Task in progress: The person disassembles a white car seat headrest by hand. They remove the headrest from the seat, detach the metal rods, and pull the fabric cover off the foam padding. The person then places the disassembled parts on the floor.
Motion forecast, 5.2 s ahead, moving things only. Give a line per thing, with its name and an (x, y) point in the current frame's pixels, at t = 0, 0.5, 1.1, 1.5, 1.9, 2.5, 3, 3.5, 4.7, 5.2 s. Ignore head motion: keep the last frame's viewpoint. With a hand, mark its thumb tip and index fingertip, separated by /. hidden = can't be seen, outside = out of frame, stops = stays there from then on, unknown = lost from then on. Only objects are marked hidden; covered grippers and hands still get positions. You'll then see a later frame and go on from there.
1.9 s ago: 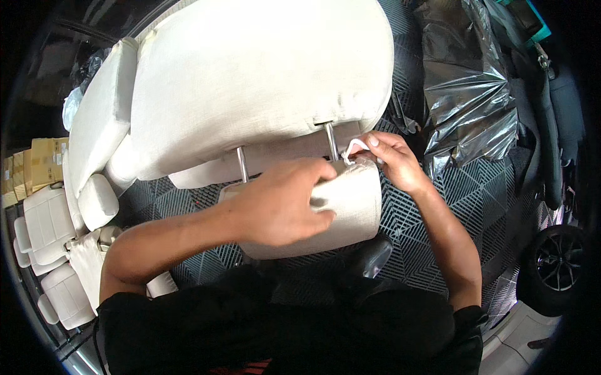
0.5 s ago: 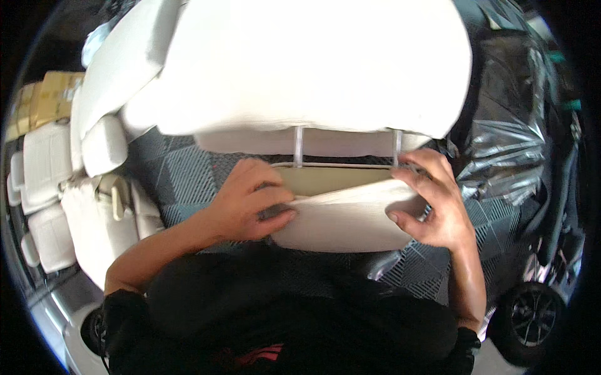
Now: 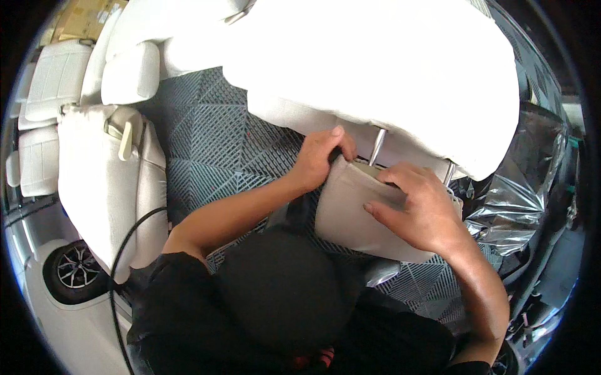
left hand: (336, 130)/(347, 157) (351, 157)/(342, 159) (330, 185)/(334, 169) (347, 161)/(352, 165) (358, 160)/(371, 166) (363, 172)/(374, 170) (364, 138)/(371, 145) (359, 149)/(362, 156) (365, 153)/(363, 125) (385, 151)/(383, 168)
right hand: (377, 207)/(384, 180) (359, 194)/(371, 175) (397, 216)/(417, 202) (423, 242)/(430, 223) (468, 200)/(446, 204) (457, 203)/(442, 193) (451, 189)/(443, 196) (438, 214)/(434, 199) (446, 171)/(439, 165) (450, 164)/(458, 179)

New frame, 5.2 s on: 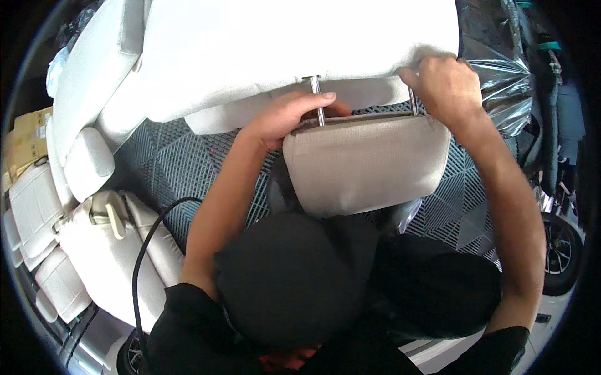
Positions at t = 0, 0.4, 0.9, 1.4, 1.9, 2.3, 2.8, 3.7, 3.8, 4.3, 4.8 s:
white fabric-covered headrest with metal rods: (366, 161) (367, 162) (369, 181) (377, 227) (459, 186) (446, 158) (440, 160) (422, 151) (424, 152) (425, 154) (430, 164)
left hand: (333, 93)/(345, 110) (350, 120)/(371, 118) (345, 152)/(369, 149) (355, 211)/(377, 208) (445, 185)/(457, 179) (427, 169)/(441, 157) (469, 136)/(477, 112) (443, 105)/(446, 103) (442, 106)/(445, 105) stops
right hand: (410, 71)/(428, 82) (406, 62)/(431, 23) (411, 73)/(428, 30) (408, 67)/(426, 22) (503, 183)/(501, 166) (462, 170)/(476, 151) (471, 161)/(477, 143) (452, 144)/(451, 128) (452, 146)/(450, 129) (455, 132)/(453, 121) (462, 125)/(460, 118)

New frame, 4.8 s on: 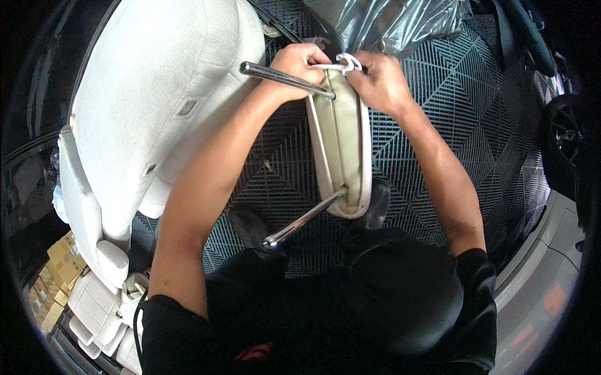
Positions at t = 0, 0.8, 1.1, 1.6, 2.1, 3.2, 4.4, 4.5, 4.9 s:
white fabric-covered headrest with metal rods: (340, 139) (361, 137) (361, 136) (361, 137) (365, 136) (370, 139) (371, 130) stops
left hand: (320, 71)/(324, 65) (339, 166)/(334, 106) (337, 164)/(329, 125) (368, 205)/(344, 164) (369, 202)/(345, 164) (372, 204)/(346, 164) (369, 65)/(371, 61) (371, 66)/(373, 60) (361, 75)/(353, 71)
right hand: (348, 70)/(345, 62) (390, 182)/(383, 146) (390, 179)/(389, 147) (378, 204)/(382, 171) (380, 209)/(382, 171) (392, 206)/(388, 178) (382, 79)/(384, 76) stops

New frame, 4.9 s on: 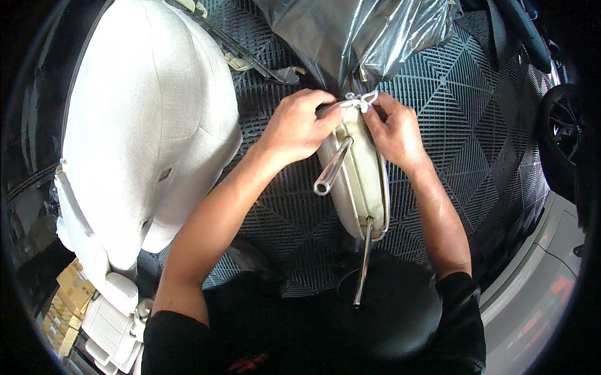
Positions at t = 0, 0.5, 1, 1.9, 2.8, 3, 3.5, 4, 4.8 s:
white fabric-covered headrest with metal rods: (357, 171) (353, 168) (348, 168) (341, 171) (371, 168) (373, 168) (376, 166) (381, 168) (374, 177)
left hand: (340, 111)/(333, 103) (322, 107)/(323, 108) (318, 119)/(310, 116) (311, 132)/(317, 126) (353, 117)/(350, 118) (360, 124)/(353, 121) (363, 119)/(355, 112) (380, 156)/(351, 127) (359, 162)/(376, 146)
right hand: (367, 111)/(368, 105) (353, 107)/(349, 102) (351, 112)/(344, 109) (356, 116)/(350, 107) (402, 122)/(394, 116) (404, 123)/(395, 114) (403, 120)/(400, 119) (409, 123)/(403, 119) (430, 128)/(426, 114)

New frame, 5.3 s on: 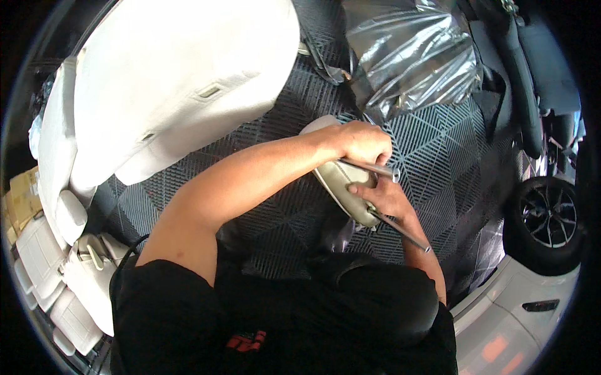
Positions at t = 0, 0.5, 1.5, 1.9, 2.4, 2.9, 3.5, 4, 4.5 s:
white fabric-covered headrest with metal rods: (349, 173) (330, 172) (308, 180) (326, 175) (338, 167) (361, 142) (365, 118) (367, 137) (358, 139)
left hand: (369, 167)/(372, 166) (336, 145)/(324, 104) (297, 132)/(310, 116) (316, 130)/(330, 113) (327, 114)/(343, 101) (352, 106)/(369, 90) (347, 102)/(366, 88) (340, 146)/(355, 139) (328, 144)/(344, 140)
right hand: (355, 188)/(363, 160) (357, 168)/(357, 177) (333, 139)/(332, 128) (354, 138)/(352, 121) (363, 124)/(363, 108) (392, 125)/(397, 103) (390, 125)/(398, 104) (380, 168)/(379, 150) (380, 161)/(377, 152)

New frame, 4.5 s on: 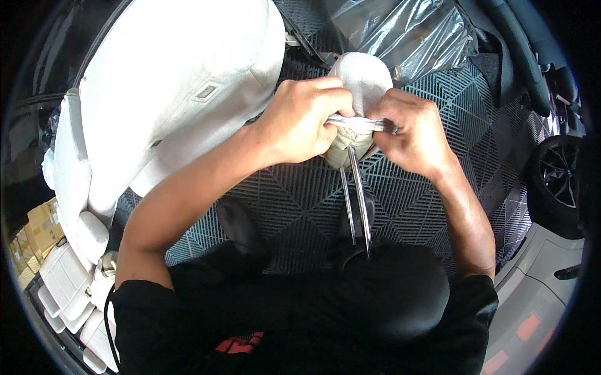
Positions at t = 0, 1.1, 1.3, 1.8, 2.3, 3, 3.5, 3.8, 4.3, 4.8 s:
white fabric-covered headrest with metal rods: (357, 111) (356, 119) (356, 122) (369, 120) (383, 119) (360, 148) (371, 152) (363, 142) (370, 136) (403, 168)
left hand: (328, 121)/(343, 113) (321, 115)/(348, 82) (320, 106)/(350, 81) (353, 95)/(366, 65) (349, 142)/(350, 102) (337, 169)/(331, 128) (348, 170)/(340, 119) (376, 207)/(371, 195) (402, 190)/(386, 188) (405, 58)/(387, 88)
right hand: (384, 130)/(379, 121) (386, 126)/(367, 86) (383, 120)/(367, 96) (398, 109)/(394, 68) (422, 99)/(415, 74) (372, 101)/(372, 94) (398, 118)/(390, 104) (376, 186)/(392, 152) (393, 179)/(394, 172) (419, 157)/(420, 130)

